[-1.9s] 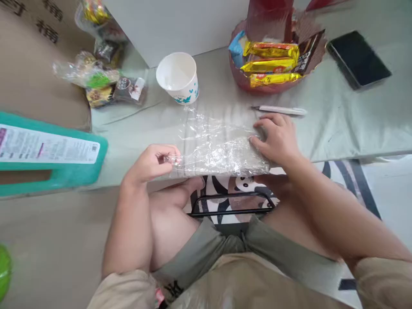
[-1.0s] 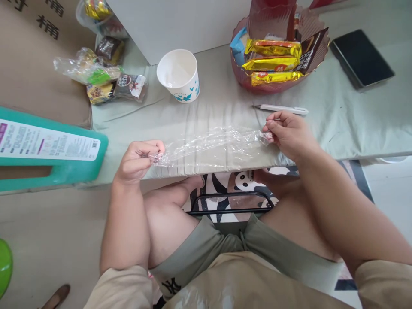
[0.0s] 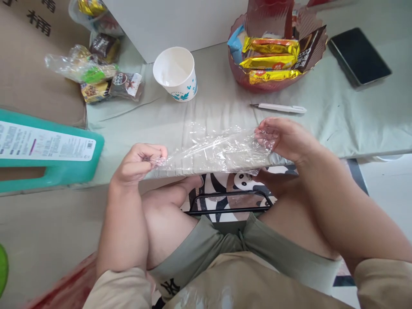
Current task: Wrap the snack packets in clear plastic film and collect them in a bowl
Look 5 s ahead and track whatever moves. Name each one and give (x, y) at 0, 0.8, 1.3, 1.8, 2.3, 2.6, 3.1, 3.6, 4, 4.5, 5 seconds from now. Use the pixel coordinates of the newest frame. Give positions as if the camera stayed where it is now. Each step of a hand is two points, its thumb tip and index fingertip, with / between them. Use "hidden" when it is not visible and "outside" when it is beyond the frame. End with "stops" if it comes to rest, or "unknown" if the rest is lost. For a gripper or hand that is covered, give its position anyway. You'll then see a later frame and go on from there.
clear plastic film sheet: (218, 150) (215, 150) (234, 136) (230, 120) (239, 132) (235, 133) (236, 138) (217, 167) (211, 122) (208, 130) (207, 130)
left hand: (160, 169)/(146, 171) (166, 169)/(152, 171) (183, 154)/(176, 154) (183, 109)/(178, 112) (194, 125)/(193, 130) (190, 128)/(189, 131) (199, 126)/(194, 110) (188, 149)/(187, 122) (185, 111)/(200, 118) (196, 143)/(208, 126) (193, 136)/(200, 121)
right hand: (259, 121)/(262, 127) (248, 149)/(252, 127) (304, 119)/(308, 131) (276, 126)/(285, 129) (278, 121)/(276, 127) (272, 129)/(276, 118) (268, 133)/(278, 110) (210, 159)/(214, 153) (208, 128)/(223, 126) (211, 139)/(222, 137) (218, 130)/(224, 122)

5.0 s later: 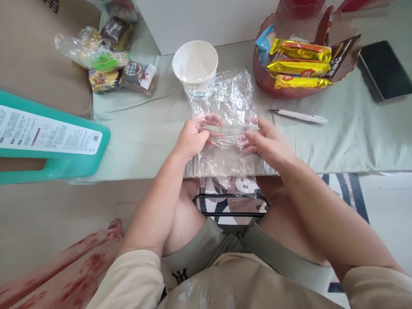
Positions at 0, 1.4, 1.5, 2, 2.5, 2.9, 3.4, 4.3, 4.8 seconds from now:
clear plastic film sheet: (225, 133) (234, 136) (231, 133) (236, 122) (241, 132) (235, 127) (231, 127) (238, 147) (243, 134)
left hand: (209, 138)/(218, 122) (218, 136)/(213, 109) (218, 132)/(207, 98) (227, 127)/(225, 124) (211, 115)/(215, 125) (216, 123)/(202, 103) (233, 125)/(227, 122) (231, 132)/(230, 134) (229, 120)/(222, 110)
right hand: (239, 134)/(243, 126) (258, 116)/(258, 104) (247, 125)/(258, 101) (243, 129)/(246, 132) (272, 114)/(260, 126) (251, 128)/(258, 129) (239, 141)/(245, 133) (249, 136)/(246, 139) (240, 136)/(249, 135)

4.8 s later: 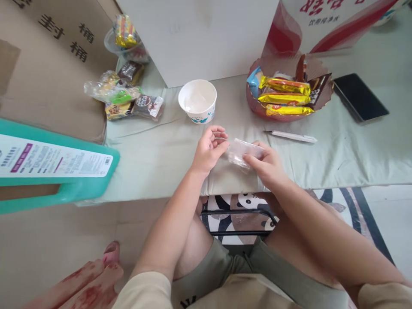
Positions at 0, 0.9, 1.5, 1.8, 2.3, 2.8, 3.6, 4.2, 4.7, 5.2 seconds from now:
clear plastic film sheet: (243, 153) (215, 118) (199, 97) stops
clear plastic film sheet: (148, 106) (148, 106) (150, 115) (195, 159) (247, 133) (231, 137) (235, 132) (234, 137) (224, 136) (230, 146)
pink and dark brown snack packet bundle: (148, 106) (148, 106) (151, 115) (196, 160) (247, 134) (231, 137) (235, 133) (234, 138) (224, 136) (237, 147)
white utility knife: (292, 136) (292, 136) (292, 136) (292, 136) (292, 136) (285, 133) (267, 136) (255, 144) (280, 140) (283, 139)
left hand: (230, 142)/(223, 134) (162, 114)/(166, 130) (144, 123)/(143, 143) (122, 122)/(132, 150) (247, 142)/(240, 130) (234, 138)/(224, 123) (239, 139)/(229, 116) (231, 142)/(227, 125) (224, 141)/(220, 130) (214, 138)/(211, 135)
right hand: (240, 156)/(248, 155) (157, 94)/(169, 95) (159, 123)/(160, 122) (200, 174)/(201, 168) (257, 135)/(239, 142) (285, 140)/(282, 132) (268, 137)/(266, 136) (257, 146)/(257, 149) (281, 144)/(278, 141) (251, 159)/(240, 137)

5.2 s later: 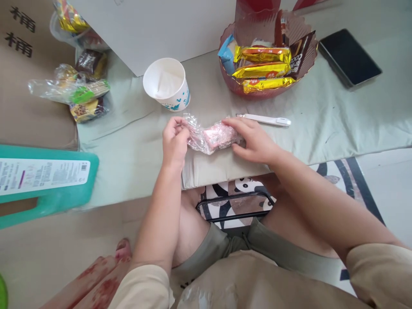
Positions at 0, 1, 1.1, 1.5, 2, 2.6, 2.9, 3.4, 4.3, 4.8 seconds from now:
clear plastic film sheet: (211, 136) (206, 139) (208, 139) (211, 147) (212, 160) (207, 161) (206, 157) (206, 145) (217, 137) (216, 139)
pink and dark brown snack packet bundle: (219, 136) (210, 137) (209, 138) (208, 146) (205, 148) (203, 151) (207, 148) (216, 137) (273, 18) (246, 39)
left hand: (190, 130)/(186, 126) (183, 136)/(187, 136) (183, 136)/(186, 136) (180, 141)/(184, 141) (190, 180)/(193, 184) (175, 157)/(173, 157) (179, 149)/(178, 153) (182, 132)/(189, 125) (179, 128)/(173, 135) (184, 130)/(181, 132)
right hand: (234, 146)/(218, 124) (235, 137)/(233, 138) (239, 137)/(238, 139) (247, 146)/(253, 151) (237, 159)/(233, 158) (208, 162)/(198, 153) (211, 160)/(193, 136) (220, 147)/(209, 121) (268, 53)/outside (260, 117)/(260, 99)

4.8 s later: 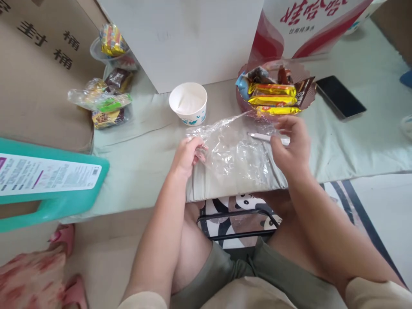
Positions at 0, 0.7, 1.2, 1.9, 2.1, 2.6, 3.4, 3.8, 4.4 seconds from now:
clear plastic film sheet: (232, 153) (237, 153) (234, 156) (238, 151) (237, 152) (236, 149) (233, 160) (237, 157) (244, 157)
left hand: (202, 142)/(200, 144) (189, 132)/(176, 126) (201, 145)/(182, 120) (179, 151)/(183, 137) (184, 144)/(184, 140) (180, 160)/(180, 135) (200, 154)/(206, 148) (183, 162)/(189, 153) (222, 147)/(217, 134)
right hand: (272, 137)/(274, 122) (278, 136)/(282, 134) (264, 141)/(268, 142) (276, 132)/(277, 132) (275, 132)/(275, 131) (277, 131)/(278, 131) (261, 149)/(262, 149) (273, 134)/(278, 135) (282, 137)/(270, 137)

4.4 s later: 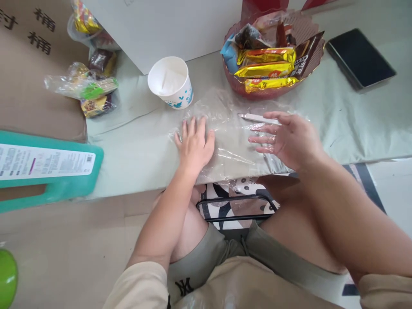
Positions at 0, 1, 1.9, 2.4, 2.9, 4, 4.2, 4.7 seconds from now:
clear plastic film sheet: (232, 142) (214, 140) (178, 150) (201, 182) (222, 177) (227, 162) (225, 168) (206, 154)
left hand: (209, 132)/(205, 118) (215, 143)/(207, 115) (161, 137)/(147, 140) (176, 156)/(170, 149) (186, 138)/(187, 136) (216, 132)/(208, 113) (229, 150)/(205, 111) (197, 125)/(195, 125)
right hand: (273, 118)/(261, 118) (222, 184)/(198, 161) (208, 199)/(186, 185) (203, 141)/(199, 115) (231, 142)/(219, 124) (230, 120)/(229, 120) (230, 118)/(228, 115) (234, 117)/(240, 101)

